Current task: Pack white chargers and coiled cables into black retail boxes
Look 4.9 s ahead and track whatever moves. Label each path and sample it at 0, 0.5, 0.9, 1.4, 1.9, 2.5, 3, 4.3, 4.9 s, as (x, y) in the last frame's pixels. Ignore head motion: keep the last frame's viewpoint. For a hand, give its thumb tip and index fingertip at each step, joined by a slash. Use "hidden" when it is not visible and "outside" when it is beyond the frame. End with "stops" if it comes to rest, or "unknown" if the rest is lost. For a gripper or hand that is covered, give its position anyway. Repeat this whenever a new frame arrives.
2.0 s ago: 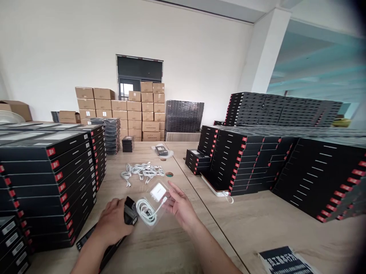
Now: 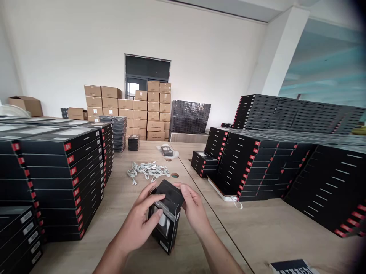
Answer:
black retail box: (165, 216) (164, 215) (165, 218) (164, 219) (113, 227) outside outside stops
clear tray with charger and cable: (163, 221) (163, 215) (163, 217) (163, 215) (125, 210) hidden hidden hidden hidden
left hand: (160, 208)/(165, 196) (152, 201)/(155, 198) (154, 200)/(159, 197) (153, 203)/(158, 193) (120, 237)/(117, 187) outside (79, 232)/(87, 201) unknown
right hand: (182, 185)/(173, 184) (175, 196)/(177, 200) (174, 197)/(173, 196) (174, 200)/(172, 196) (169, 193)/(161, 193) (161, 202)/(159, 207) (162, 205)/(158, 210) (142, 218)/(138, 202) (148, 215)/(149, 193)

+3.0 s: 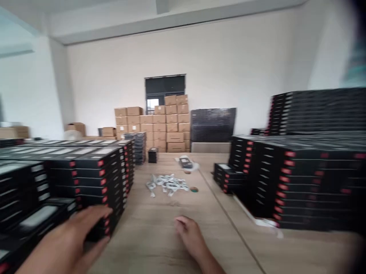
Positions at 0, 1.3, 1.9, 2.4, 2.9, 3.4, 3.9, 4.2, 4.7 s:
black retail box: hidden (154, 211) (152, 203) (155, 226) (154, 222) (151, 225) (134, 233) stops
clear tray with white charger: hidden (148, 206) (146, 207) (157, 208) (167, 209) (177, 209) (178, 235) (177, 231) (178, 246)
right hand: (178, 222)/(174, 227) (158, 232)/(154, 215) (163, 229)/(164, 207) (179, 230)/(170, 215) (181, 220)/(173, 215) (195, 203)/(195, 205) (188, 211)/(186, 211) (187, 193)/(186, 188) (185, 188)/(185, 188)

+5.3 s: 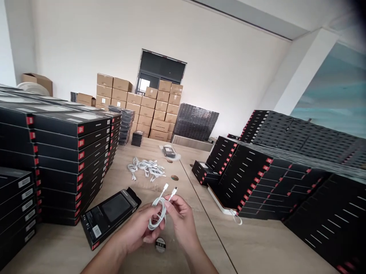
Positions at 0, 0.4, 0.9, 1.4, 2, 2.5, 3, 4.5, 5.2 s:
clear tray with white charger: (161, 234) (161, 234) (161, 234) (161, 234) (161, 234) (161, 234) (161, 234) (153, 194) (149, 197)
coiled white cable: (158, 212) (161, 214) (159, 207) (159, 208) (162, 205) (170, 216) (185, 219) (157, 206) (153, 210)
left hand: (162, 206)/(163, 216) (165, 206)/(168, 212) (159, 212)/(161, 214) (159, 215)/(159, 215) (164, 209)/(164, 211) (170, 214)/(171, 219) (153, 230)/(150, 232) (160, 200)/(154, 197) (151, 197)/(146, 178)
right hand: (166, 200)/(165, 200) (173, 195)/(173, 201) (173, 199)/(168, 194) (164, 201)/(163, 210) (172, 196)/(171, 192) (178, 194)/(171, 196) (191, 191)/(188, 200) (163, 202)/(161, 189) (170, 199)/(167, 191)

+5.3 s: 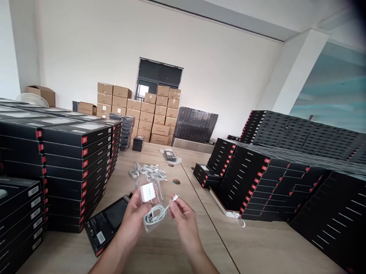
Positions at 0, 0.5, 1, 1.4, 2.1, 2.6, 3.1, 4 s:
black retail box: (109, 225) (109, 225) (109, 225) (109, 225) (109, 225) (109, 225) (109, 225) (114, 219)
clear tray with white charger: (150, 201) (159, 210) (156, 214) (151, 211) (150, 212) (159, 230) (155, 215) (165, 223)
coiled white cable: (155, 215) (162, 224) (158, 231) (151, 226) (152, 227) (156, 249) (156, 229) (160, 237)
left hand: (154, 203)/(149, 184) (163, 213)/(159, 190) (160, 220)/(162, 199) (153, 215)/(153, 194) (150, 216)/(152, 194) (155, 228)/(162, 205) (157, 213)/(155, 195) (144, 207)/(138, 190)
right hand: (170, 200)/(169, 196) (168, 202)/(166, 195) (168, 208)/(161, 198) (163, 221)/(157, 194) (164, 209)/(160, 194) (174, 205)/(169, 192) (165, 214)/(166, 193) (180, 199)/(175, 198)

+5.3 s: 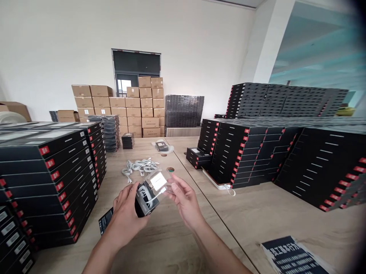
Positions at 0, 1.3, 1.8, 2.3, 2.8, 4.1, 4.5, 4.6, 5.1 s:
black retail box: (127, 210) (156, 214) (155, 213) (156, 202) (156, 205) (158, 212) (160, 207) (161, 204) (166, 198)
clear tray with white charger: (152, 190) (156, 187) (152, 194) (154, 205) (156, 205) (158, 212) (159, 205) (160, 198) (166, 192)
coiled white cable: (146, 199) (159, 196) (160, 199) (162, 202) (164, 205) (167, 212) (167, 206) (169, 201) (173, 196)
left hand: (143, 211)/(140, 181) (165, 216)/(138, 177) (160, 205)/(148, 175) (154, 201)/(149, 183) (147, 197)/(149, 192) (148, 199)/(153, 194) (151, 198)/(146, 181) (156, 203)/(146, 180) (167, 220)/(154, 185)
right hand: (174, 183)/(173, 173) (172, 181)/(167, 182) (168, 185)/(161, 185) (170, 186)/(171, 178) (169, 188)/(168, 191) (168, 196)/(160, 195) (168, 197)/(162, 187) (172, 189)/(168, 180) (179, 181)/(175, 175)

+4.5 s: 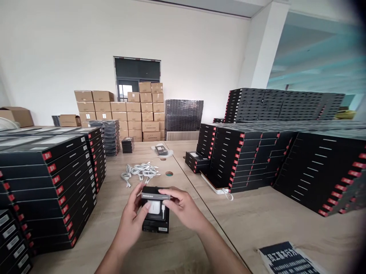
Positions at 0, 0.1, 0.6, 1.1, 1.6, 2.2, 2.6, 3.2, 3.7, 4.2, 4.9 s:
black retail box: (156, 211) (157, 207) (163, 202) (156, 198) (154, 196) (129, 184) (127, 184) (128, 184) outside outside hidden
clear tray with white charger: (156, 209) (157, 202) (163, 196) (157, 193) (154, 190) (129, 178) (127, 178) (128, 177) hidden hidden hidden
coiled white cable: (164, 209) (165, 204) (169, 199) (163, 196) (162, 192) (139, 179) (137, 178) (137, 179) hidden hidden hidden
left hand: (148, 201)/(143, 184) (153, 207)/(144, 184) (164, 224)/(151, 189) (154, 217)/(147, 191) (157, 212)/(146, 190) (146, 198)/(122, 183) (144, 198)/(119, 183) (136, 203)/(122, 181) outside outside (151, 220)/(153, 207)
right hand: (164, 201)/(159, 190) (168, 192)/(164, 184) (175, 185)/(172, 179) (180, 183)/(171, 180) (158, 199)/(157, 184) (155, 199)/(152, 192) (154, 207)/(149, 200) (155, 208)/(150, 202) (155, 205)/(150, 203) (154, 206)/(148, 207) (191, 160)/(192, 153)

